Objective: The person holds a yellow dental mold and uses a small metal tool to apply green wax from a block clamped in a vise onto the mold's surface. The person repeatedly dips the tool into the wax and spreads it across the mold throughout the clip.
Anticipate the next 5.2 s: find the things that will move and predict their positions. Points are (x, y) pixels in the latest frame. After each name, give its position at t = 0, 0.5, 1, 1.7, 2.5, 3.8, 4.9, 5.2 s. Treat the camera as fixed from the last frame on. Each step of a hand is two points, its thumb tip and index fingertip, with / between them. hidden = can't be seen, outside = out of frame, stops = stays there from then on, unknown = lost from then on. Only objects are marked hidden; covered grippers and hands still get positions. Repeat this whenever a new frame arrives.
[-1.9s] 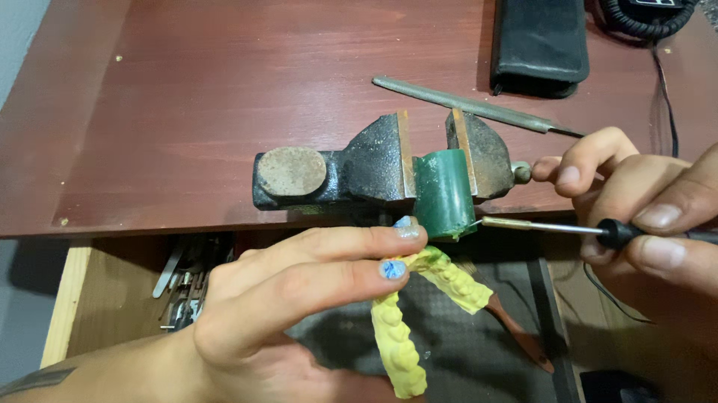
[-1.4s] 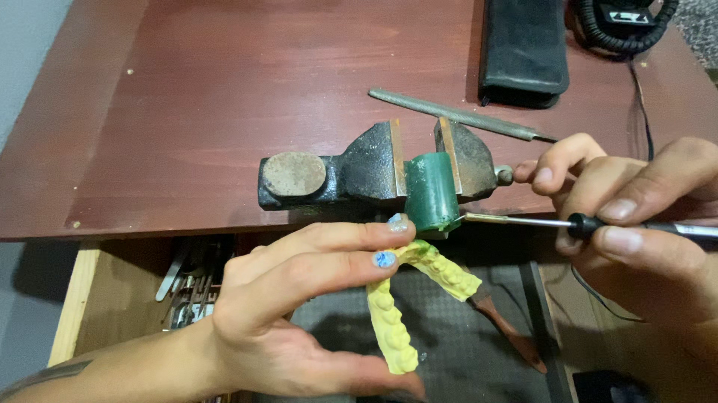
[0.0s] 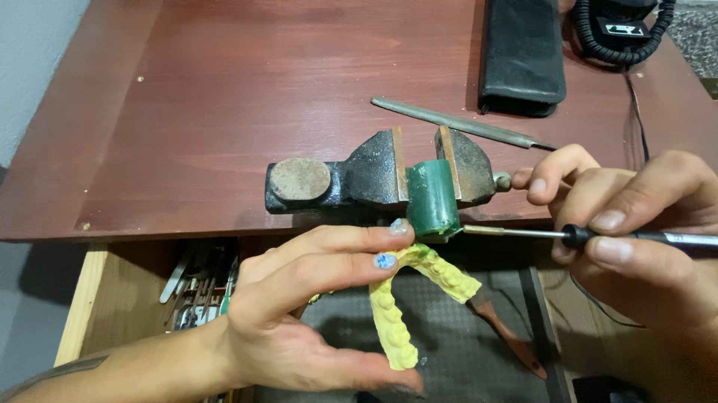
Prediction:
metal wax pen with black handle: (574, 236) (557, 259) (556, 257) (555, 258) (556, 256) (558, 256) (571, 233) (572, 233)
left hand: (415, 388)/(388, 267) (412, 388)/(387, 267) (414, 388)/(386, 266) (411, 387)/(385, 267) (407, 380)/(393, 283) (398, 381)/(388, 279) (336, 348)/(376, 246) (336, 347)/(375, 247)
right hand: (600, 245)/(616, 229) (580, 266)/(592, 248) (577, 266)/(591, 246) (577, 270)/(592, 245) (584, 272)/(594, 244) (583, 271)/(597, 245) (594, 246)/(607, 224) (601, 246)/(610, 223)

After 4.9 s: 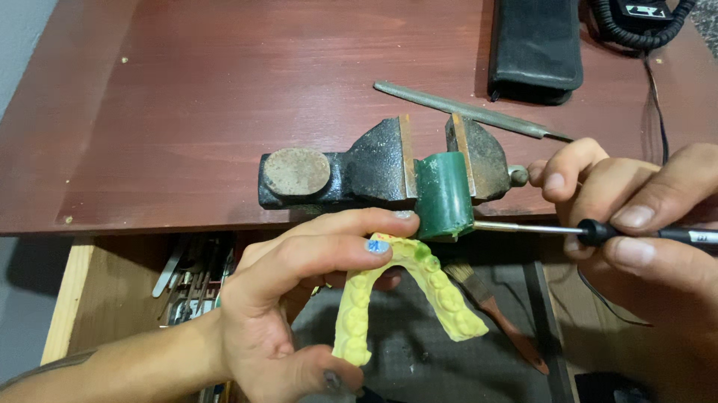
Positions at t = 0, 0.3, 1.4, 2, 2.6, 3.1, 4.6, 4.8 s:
left hand: (334, 369)/(379, 246) (335, 366)/(379, 247) (342, 374)/(380, 250) (348, 378)/(378, 251) (357, 381)/(383, 256) stops
right hand: (619, 246)/(637, 222) (627, 246)/(641, 222) (629, 245)/(648, 221) (631, 244)/(646, 221) (633, 248)/(652, 221) (635, 244)/(646, 223) (627, 249)/(646, 226) (635, 250)/(651, 226)

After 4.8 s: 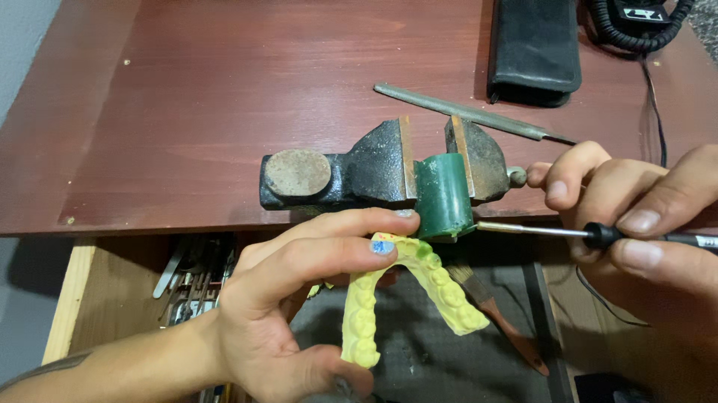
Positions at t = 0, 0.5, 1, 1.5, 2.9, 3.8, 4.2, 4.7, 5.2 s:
metal wax pen with black handle: (598, 235) (597, 233) (601, 234) (602, 236) (571, 261) (575, 261) (571, 260) stops
left hand: (357, 378)/(380, 250) (355, 376)/(382, 251) (350, 374)/(383, 248) (349, 377)/(382, 251) (349, 368)/(380, 252) (357, 376)/(379, 254) (335, 357)/(375, 252) (339, 353)/(377, 255) (330, 352)/(374, 254)
right hand: (631, 250)/(646, 226) (629, 250)/(644, 223) (631, 248)/(645, 226) (631, 248)/(650, 228) (600, 276)/(617, 248) (603, 275)/(624, 249) (604, 273)/(617, 246) stops

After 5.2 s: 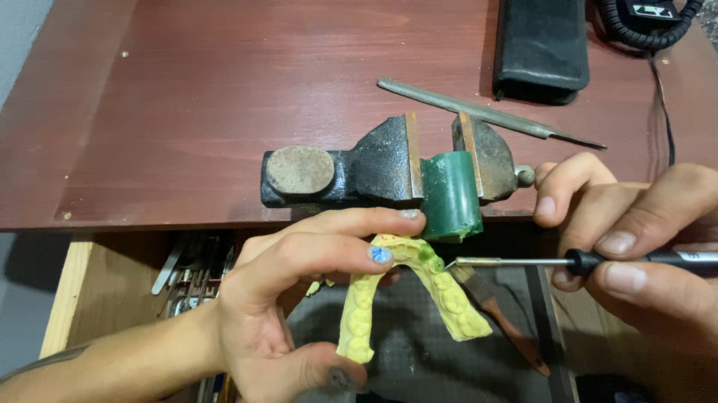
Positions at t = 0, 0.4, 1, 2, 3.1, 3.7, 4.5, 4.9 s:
yellow dental mold: (408, 257) (407, 258) (406, 257) (407, 257) (409, 258) (409, 255) (402, 291) (394, 317)
metal wax pen with black handle: (580, 262) (580, 262) (579, 261) (582, 260) (598, 258) (622, 240) (618, 233) (618, 231)
left hand: (338, 359)/(382, 255) (343, 364)/(381, 255) (344, 358)/(382, 256) (343, 362)/(381, 257) (349, 370)/(383, 257) (351, 388)/(362, 230) outside/(398, 253) outside/(408, 302)
right hand: (614, 276)/(627, 248) (617, 276)/(627, 247) (614, 272)/(628, 247) (618, 275)/(628, 246) (631, 264)/(643, 246) (654, 252)/(673, 235) (650, 253)/(668, 224) (652, 248)/(671, 225)

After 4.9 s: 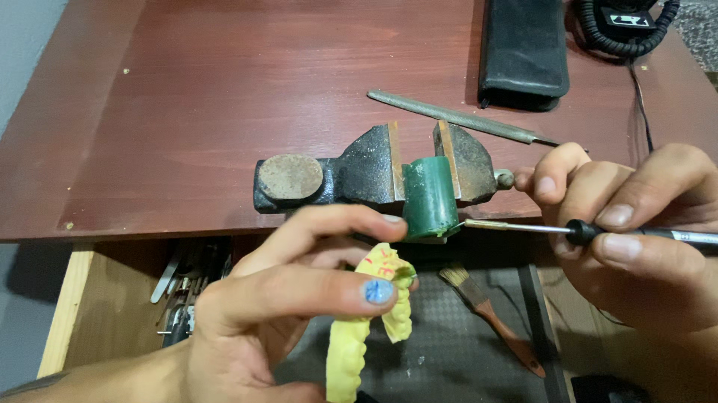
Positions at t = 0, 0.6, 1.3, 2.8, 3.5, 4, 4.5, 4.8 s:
yellow dental mold: (366, 313) (368, 285) (385, 305) stops
metal wax pen with black handle: (580, 233) (578, 232) (580, 235) (558, 288) (546, 296) stops
left hand: (347, 395)/(380, 300) (387, 382)/(381, 251) (409, 372)/(370, 263) (403, 375)/(363, 276) (398, 375)/(358, 270) stops
right hand: (611, 248)/(625, 227) (606, 244)/(619, 223) (610, 246)/(622, 230) (580, 300)/(599, 276) (568, 307)/(585, 287) (566, 314)/(583, 287) (568, 307)/(586, 289) (575, 312)/(585, 287)

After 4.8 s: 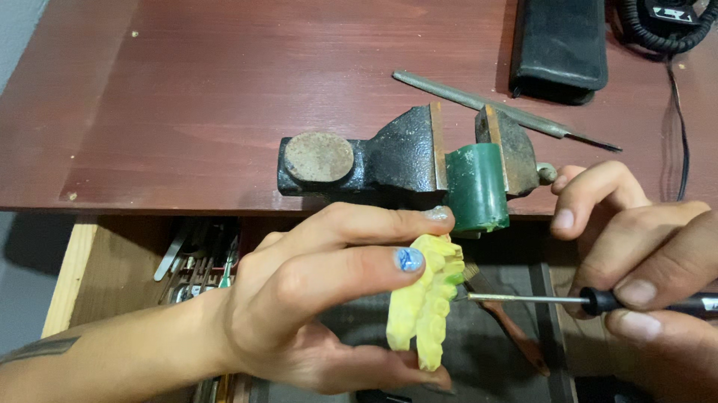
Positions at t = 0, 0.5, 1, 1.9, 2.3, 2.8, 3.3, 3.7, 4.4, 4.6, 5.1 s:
right hand: (627, 322)/(642, 297) (617, 317)/(635, 292) (617, 317)/(644, 294) (622, 308)/(644, 289) (621, 313)/(640, 288) (623, 316)/(638, 289) (626, 311)/(644, 290) (622, 310)/(641, 290) (629, 323)/(644, 298) (628, 316)/(646, 297) (628, 312)/(647, 288)

